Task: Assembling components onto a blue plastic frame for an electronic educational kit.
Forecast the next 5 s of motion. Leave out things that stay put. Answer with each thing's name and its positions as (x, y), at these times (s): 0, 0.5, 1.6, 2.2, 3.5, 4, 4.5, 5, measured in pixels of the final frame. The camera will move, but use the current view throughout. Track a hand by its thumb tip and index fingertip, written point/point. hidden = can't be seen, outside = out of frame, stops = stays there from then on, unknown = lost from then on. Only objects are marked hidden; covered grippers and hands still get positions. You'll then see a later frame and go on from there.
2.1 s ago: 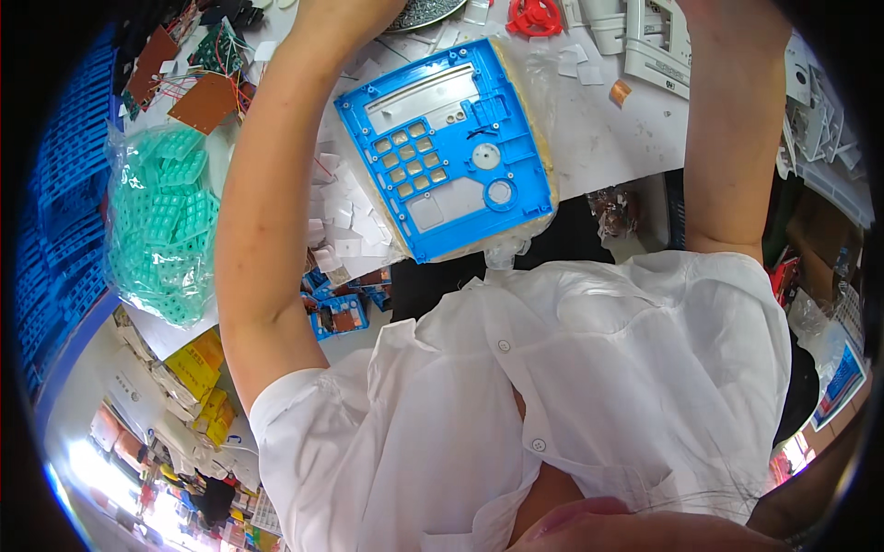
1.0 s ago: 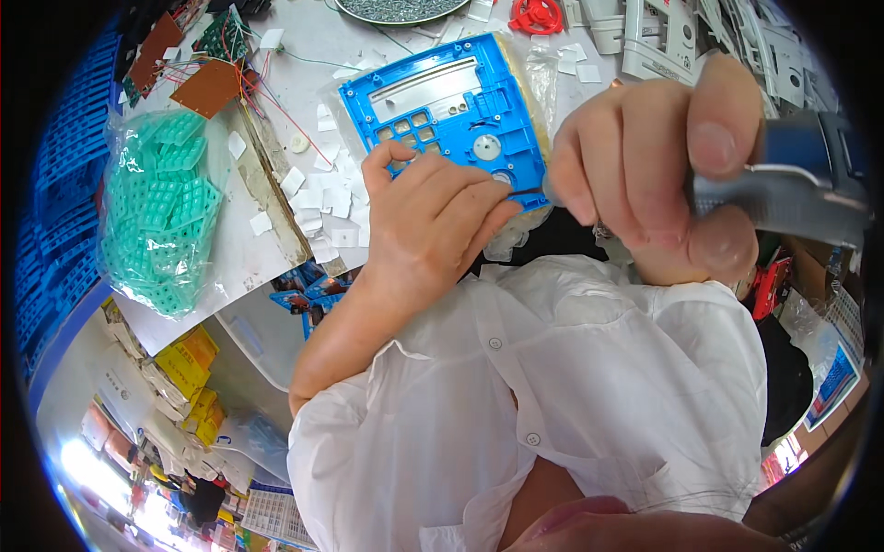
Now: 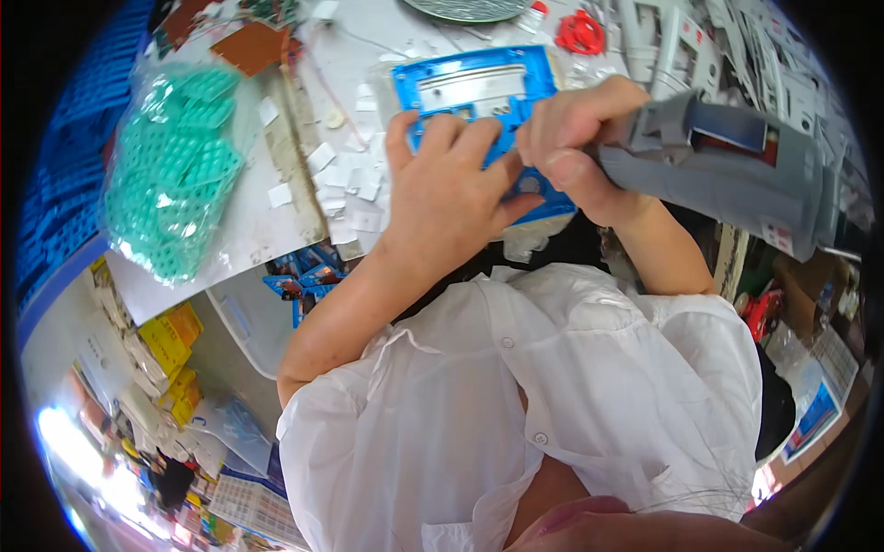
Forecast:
gray electric screwdriver: (711, 166) (772, 71) hidden hidden hidden hidden hidden hidden
brown-backed circuit board with wires: (251, 47) (251, 47) (251, 47) (251, 47) (249, 53) outside (425, 191) outside
small green circuit board: (273, 3) (273, 3) (273, 3) (273, 3) (273, 3) outside (296, 106) (335, 99)
left hand: (525, 201)/(514, 164) (314, 129)/(300, 103) (398, 208)/(384, 166) (419, 200)/(431, 179) (263, 12)/(242, 13) (194, 27)/(123, 44) (296, 213)/(287, 166) (343, 133)/(345, 108)
right hand: (535, 170)/(562, 130) (784, 90)/(741, 3) (460, 170)/(442, 140) (451, 137)/(444, 109) (691, 92)/(686, 66) (513, 99)/(480, 48) (434, 172)/(411, 161) (549, 27)/outside

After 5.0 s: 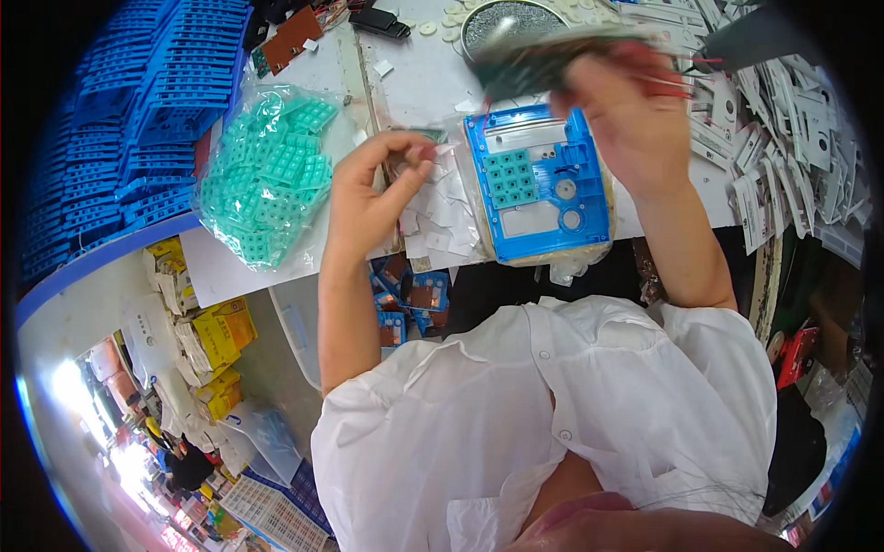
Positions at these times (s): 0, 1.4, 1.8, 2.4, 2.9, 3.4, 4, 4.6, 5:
brown-backed circuit board with wires: (539, 66) (461, 148) (437, 149) (454, 160) (482, 170) (440, 168) (540, 225) (499, 197) (457, 174)
small green circuit board: (418, 138) (426, 122) stops
copper foil tab with white backing: hidden hidden hidden (520, 242) (547, 234) (556, 265) (565, 304) (578, 286) (564, 294)
left hand: (424, 165)/(425, 146) (452, 168)/(451, 138) (426, 168)/(430, 134) (440, 172)/(459, 132) (469, 187)/(465, 141) (423, 185)/(431, 138) (522, 233)/(532, 190) (464, 207)/(511, 186) (446, 192)/(458, 144)
right hand: (566, 90)/(553, 66) (545, 145)/(507, 70) (550, 133)/(541, 111) (522, 178)/(507, 154) (525, 155)/(525, 175) (588, 190)/(583, 199) (606, 266)/(594, 253) (569, 261)/(564, 253) (568, 338)/(562, 333)

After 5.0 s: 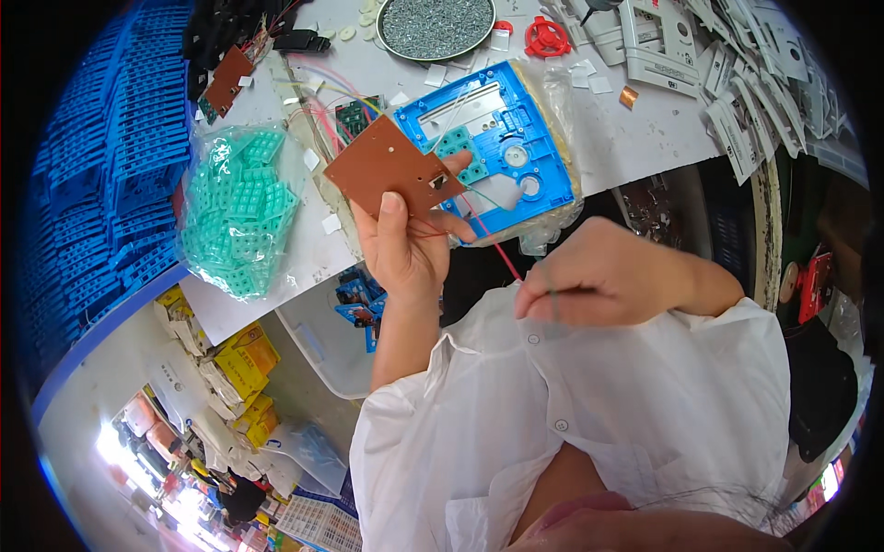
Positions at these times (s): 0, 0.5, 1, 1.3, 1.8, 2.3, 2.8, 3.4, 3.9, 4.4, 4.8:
gray electric screwdriver: outside outside outside outside outside outside outside outside outside outside (651, 25)
brown-backed circuit board with wires: (391, 171) (446, 194) (508, 207) (499, 196) (464, 160) (452, 159) (453, 154) (447, 156) stops
copper foil tab with white backing: (526, 269) (507, 283) (485, 269) (474, 263) (467, 233) hidden hidden (483, 256) stops
left hand: (382, 193)/(388, 140) (433, 209)/(440, 161) (493, 225)/(495, 190) (502, 249)/(488, 211) (473, 237)/(452, 211) (481, 243)/(475, 229) (475, 234)/(453, 186) (471, 217)/(452, 175) (424, 26)/(417, 30) (468, 59)/(464, 56) (483, 138)/(483, 133)
right hand: (537, 315)/(535, 309) (628, 154)/(615, 136) (533, 196)/(518, 190) (522, 186)/(521, 180) (485, 138)/(478, 126) (465, 142)/(460, 136) (464, 134)/(450, 105) (496, 226)/(468, 156) (516, 203)/(485, 137) unknown

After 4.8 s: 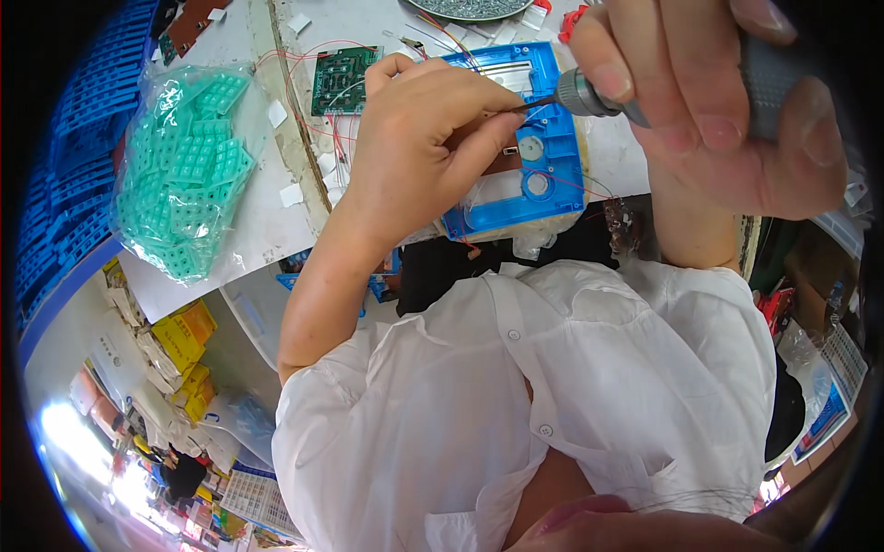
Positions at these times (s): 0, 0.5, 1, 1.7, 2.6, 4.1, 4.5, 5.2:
gray electric screwdriver: (753, 86) (745, 41) (714, 66) (694, 63) (748, 126) (744, 121) (732, 137) (676, 124)
left hand: (509, 124)/(512, 119) outside outside outside (479, 157)/(477, 152) (448, 157)/(454, 149) (473, 187)/(463, 167) (495, 240)/(492, 219)

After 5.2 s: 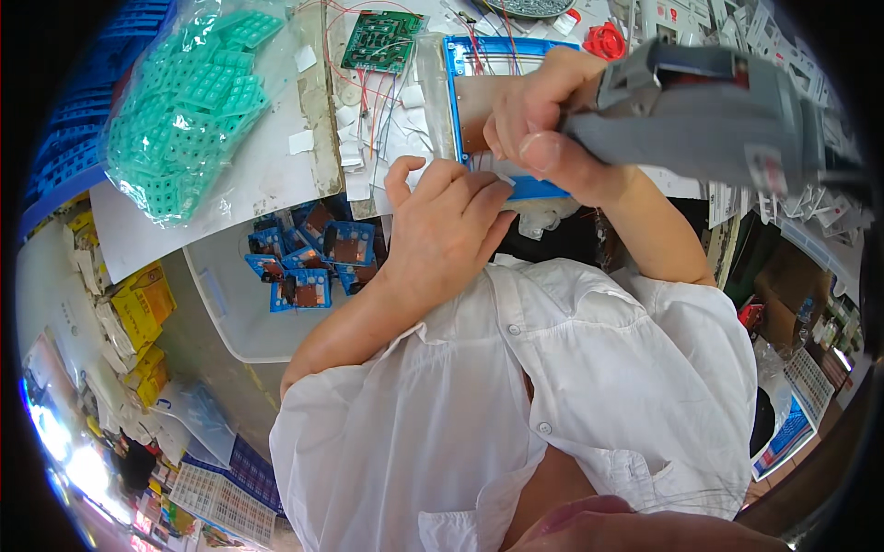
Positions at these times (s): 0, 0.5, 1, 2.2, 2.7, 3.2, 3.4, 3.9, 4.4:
gray electric screwdriver: (691, 117) (734, 53) stops
copper foil tab with white backing: (478, 224) (476, 225) (500, 157) (528, 151) (531, 140) (527, 142) (525, 140) (530, 150) (527, 151)
left hand: (501, 216)/(506, 192) (495, 233)/(477, 233) (457, 175)/(453, 150) (485, 156)/(485, 169) (481, 164)/(477, 158) (482, 166)/(480, 162) (483, 167)/(483, 162) (489, 161)/(485, 153) (491, 166)/(487, 158)
right hand: (510, 145)/(536, 124) (549, 149)/(561, 99) (503, 161)/(509, 150) (514, 159)/(518, 154) (516, 140)/(514, 132) (515, 141)/(512, 133) (512, 141)/(512, 131) (516, 166)/(520, 150) (515, 167)/(516, 151)

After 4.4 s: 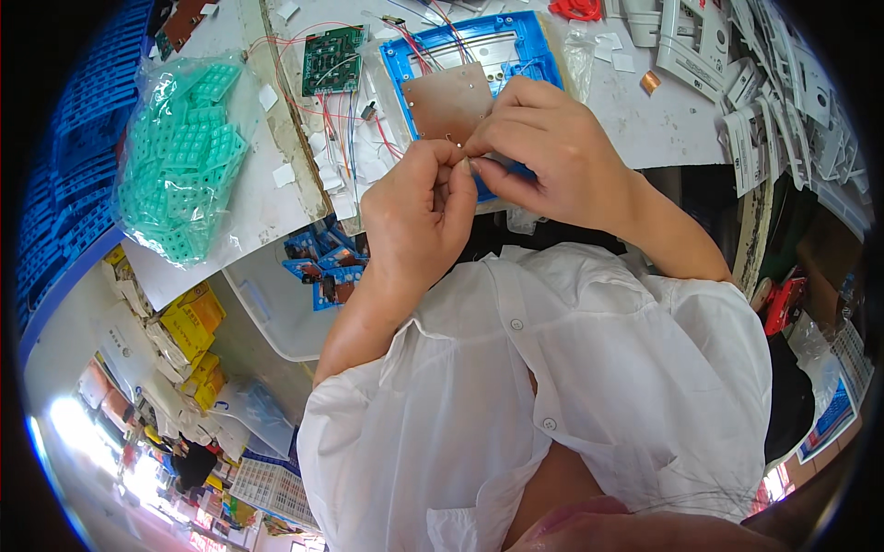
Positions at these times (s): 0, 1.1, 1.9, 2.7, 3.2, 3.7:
left hand: (463, 166)/(456, 159) (471, 163)/(460, 151) (463, 156)/(456, 147) (461, 165)/(457, 155) (469, 155)/(464, 146) (477, 179)/(467, 157)
right hand: (488, 163)/(480, 149) (485, 156)/(487, 148) (485, 156)/(474, 139) (489, 157)/(489, 148) (497, 189)/(490, 175) (509, 194)/(486, 181)

